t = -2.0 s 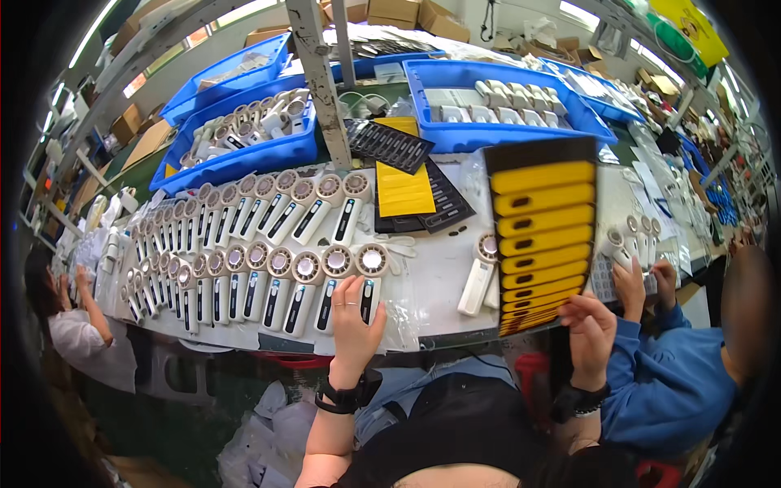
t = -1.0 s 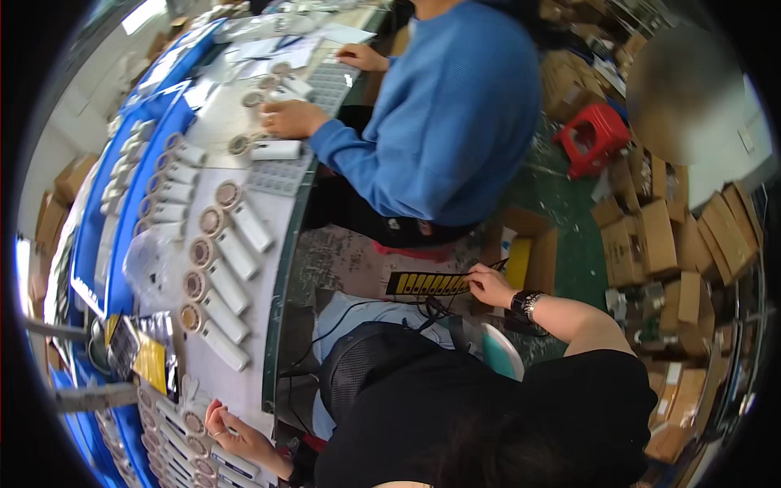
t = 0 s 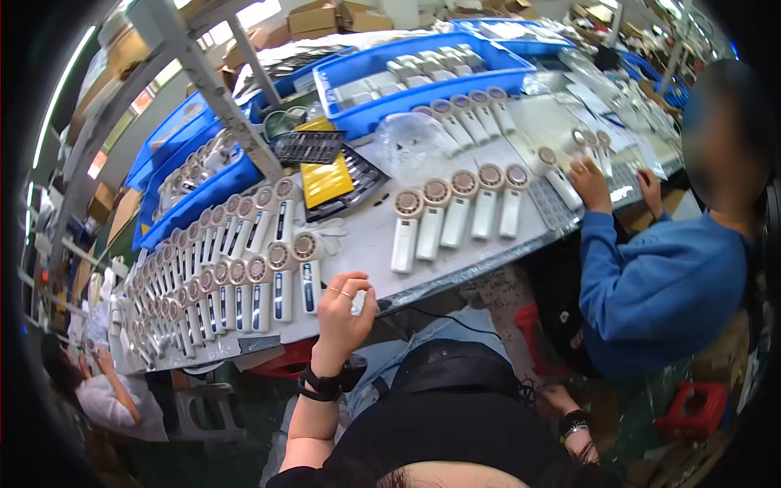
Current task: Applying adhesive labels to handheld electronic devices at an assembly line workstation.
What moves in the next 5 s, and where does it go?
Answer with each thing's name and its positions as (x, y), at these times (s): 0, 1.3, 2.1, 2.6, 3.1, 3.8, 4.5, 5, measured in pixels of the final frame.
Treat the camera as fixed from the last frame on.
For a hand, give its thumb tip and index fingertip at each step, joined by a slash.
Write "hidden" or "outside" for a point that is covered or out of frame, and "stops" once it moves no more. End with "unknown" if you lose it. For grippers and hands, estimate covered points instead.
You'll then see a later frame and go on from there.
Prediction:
sheet of black labels: (307, 146) (314, 125) (361, 203) (355, 200) (356, 202) (347, 189) (346, 179) (352, 182)
black adhesive label: hidden hidden (376, 250) (368, 250) (412, 239) (478, 223) (464, 234) (463, 244)
black adhesive label: hidden hidden (363, 234) (360, 234) (359, 234) (355, 214) (362, 200) (365, 204)
left hand: (379, 287)/(377, 283) (346, 292)/(345, 280) (372, 261)/(373, 251) (367, 262)/(370, 252) (350, 247)/(355, 240) (354, 239)/(365, 234) (368, 218)/(376, 215) (420, 240)/(402, 224)
right hand: (544, 398)/(545, 397) (365, 121)/(354, 111) (400, 254)/(387, 241) (376, 255)/(370, 249) (387, 223)/(386, 219) (482, 222)/(478, 211) (468, 230)/(462, 221) (467, 233)/(463, 220)

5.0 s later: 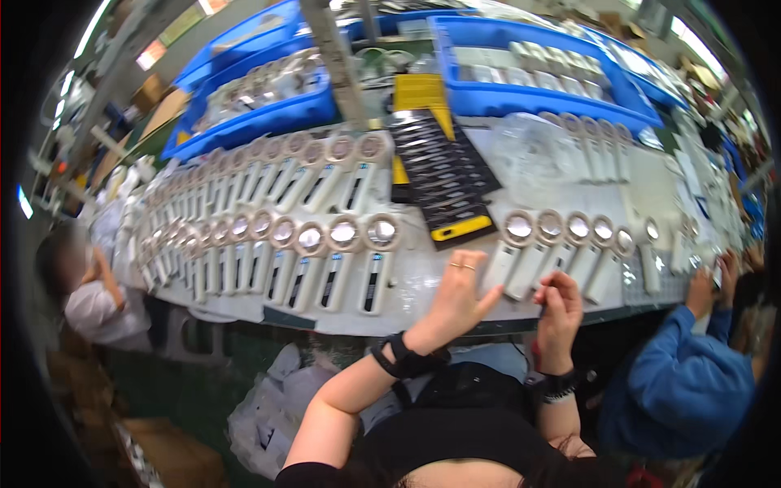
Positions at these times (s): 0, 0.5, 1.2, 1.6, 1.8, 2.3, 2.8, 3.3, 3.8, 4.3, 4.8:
white handheld fan: (505, 253) (505, 249) (424, 283) (415, 272) (412, 269) (397, 274) (400, 284) stops
black adhesive label: (543, 300) (545, 299) (502, 286) (475, 287) (483, 285) (488, 280) (431, 308) stops
left hand: (497, 276)/(482, 249) (502, 272)/(487, 236) (450, 295)/(448, 275) (407, 265)/(432, 263) (402, 261)/(429, 255) (389, 261)/(425, 250) (376, 269)/(433, 258) (378, 279)/(432, 257) (375, 279)/(433, 258) (392, 286)/(434, 259) (413, 289)/(432, 260)
right hand: (552, 290)/(552, 272) (547, 296)/(558, 270) (497, 310)/(506, 278) (478, 315)/(478, 290) (483, 312)/(485, 286) (490, 309)/(492, 285) (438, 329)/(436, 314) stops

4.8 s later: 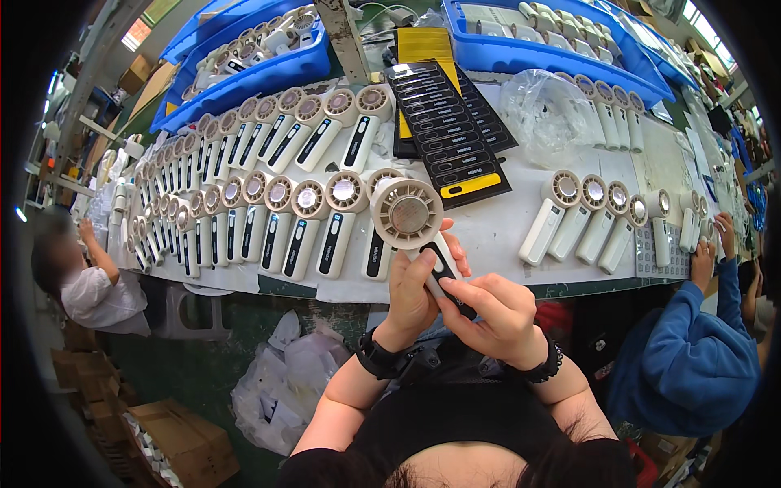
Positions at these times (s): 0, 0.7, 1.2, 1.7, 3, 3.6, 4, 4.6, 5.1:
white handheld fan: (427, 249) (424, 244) (415, 237) (417, 236) (424, 236) stops
black adhesive label: (445, 277) (440, 272) (430, 266) (431, 263) (436, 263) (432, 261) stops
left hand: (428, 252)/(448, 219) (422, 236)/(439, 228) (406, 225)/(425, 210) (415, 235)/(431, 209) (440, 255)/(438, 210) (431, 249)/(437, 212) (431, 250)/(441, 216) (429, 246)/(444, 219) (423, 239)/(443, 221)
right hand: (449, 297)/(450, 283) (447, 300)/(446, 275) (442, 312)/(444, 289) (439, 313)/(446, 295) (442, 313)/(448, 304) (442, 316)/(445, 302) (444, 316)/(444, 304) (441, 316)/(444, 305) (437, 315)/(437, 307)

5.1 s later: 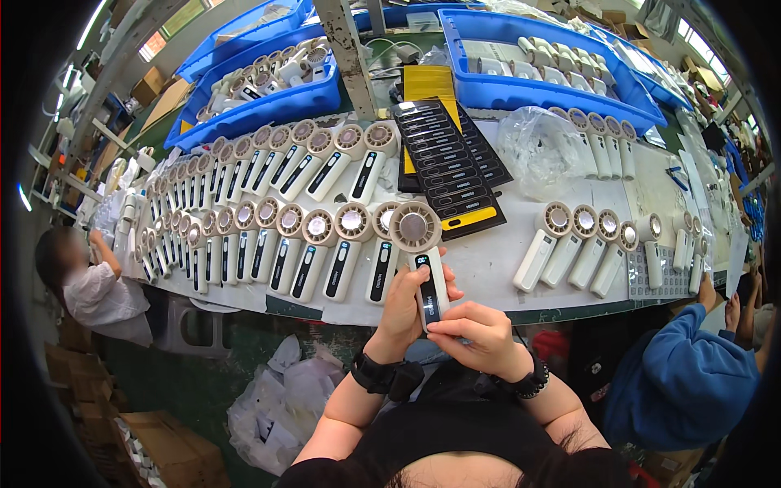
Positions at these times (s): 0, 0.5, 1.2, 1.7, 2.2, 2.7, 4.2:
left hand: (423, 267)/(442, 251) (423, 266)/(442, 252) (423, 268)/(442, 255) (429, 272)/(442, 249) (440, 280)/(437, 246) (437, 303)/(442, 246) (443, 286)/(445, 251)
right hand: (434, 336)/(434, 328) (434, 338)/(436, 328) (436, 340)/(436, 332) (438, 339)/(440, 331) (442, 334)/(443, 325) (444, 332)/(445, 325) (437, 307)/(454, 241)

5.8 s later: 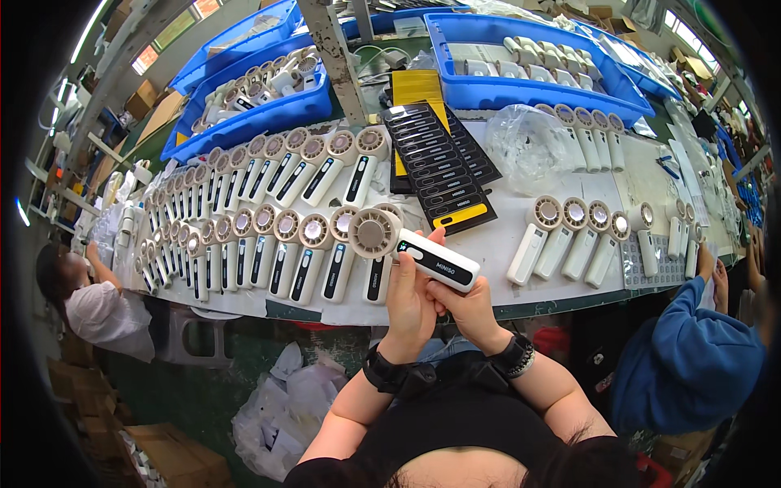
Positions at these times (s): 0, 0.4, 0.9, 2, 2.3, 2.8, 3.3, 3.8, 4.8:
white handheld fan: (412, 250) (401, 277) (422, 301) (420, 320) (431, 312) (419, 314) (418, 308) (422, 299) (419, 270)
black adhesive label: (436, 262) (392, 304) (392, 322) (398, 339) (414, 331) (406, 333) (404, 327) (406, 317) (422, 286)
left hand: (394, 251)/(421, 233) (385, 269)/(413, 268) (408, 302)/(417, 297) (415, 314)/(426, 311) (424, 311)/(434, 308) (419, 311)/(430, 306) (416, 306)/(427, 303) (415, 296)/(425, 296) (440, 290)/(433, 279)
right hand: (429, 287)/(426, 279) (535, 324)/(530, 334) (565, 440)/(563, 448) (555, 470)/(555, 473) (559, 459)/(562, 459) (567, 464)/(569, 464) (572, 458)/(573, 459) (566, 464)/(566, 466) (469, 214)/(458, 193)

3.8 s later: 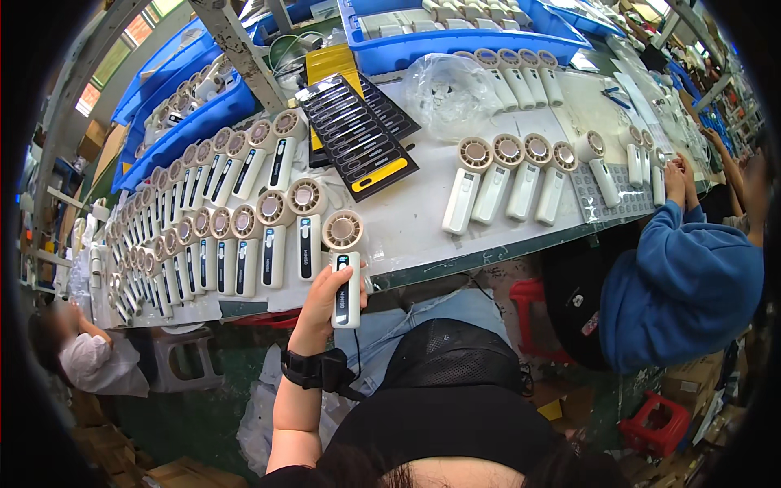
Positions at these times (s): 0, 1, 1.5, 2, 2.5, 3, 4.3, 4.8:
sheet of black labels: (353, 135) (342, 125) (388, 99) (416, 92) (405, 191) (390, 194) (391, 182) (382, 184)
white handheld fan: (345, 268) (334, 240) (334, 214) stops
black adhesive label: (343, 292) (353, 257) (347, 231) (343, 234) stops
black adhesive label: (373, 165) hidden hidden hidden (419, 228) (408, 257) (408, 251) (390, 257)
left hand: (344, 268)/(358, 267) (369, 257)/(363, 248) (366, 242)/(338, 211) (371, 243)/(335, 203) (410, 250)/(402, 205) (401, 272)/(394, 230) (388, 264)/(392, 262) (379, 261)/(388, 252)
right hand: (572, 414)/(573, 416) (384, 173)/(367, 155) (434, 124)/(429, 108) (490, 158)/(485, 134) (433, 278)/(412, 265) (415, 261)/(407, 241) (407, 263)/(399, 251) (392, 257)/(390, 250)

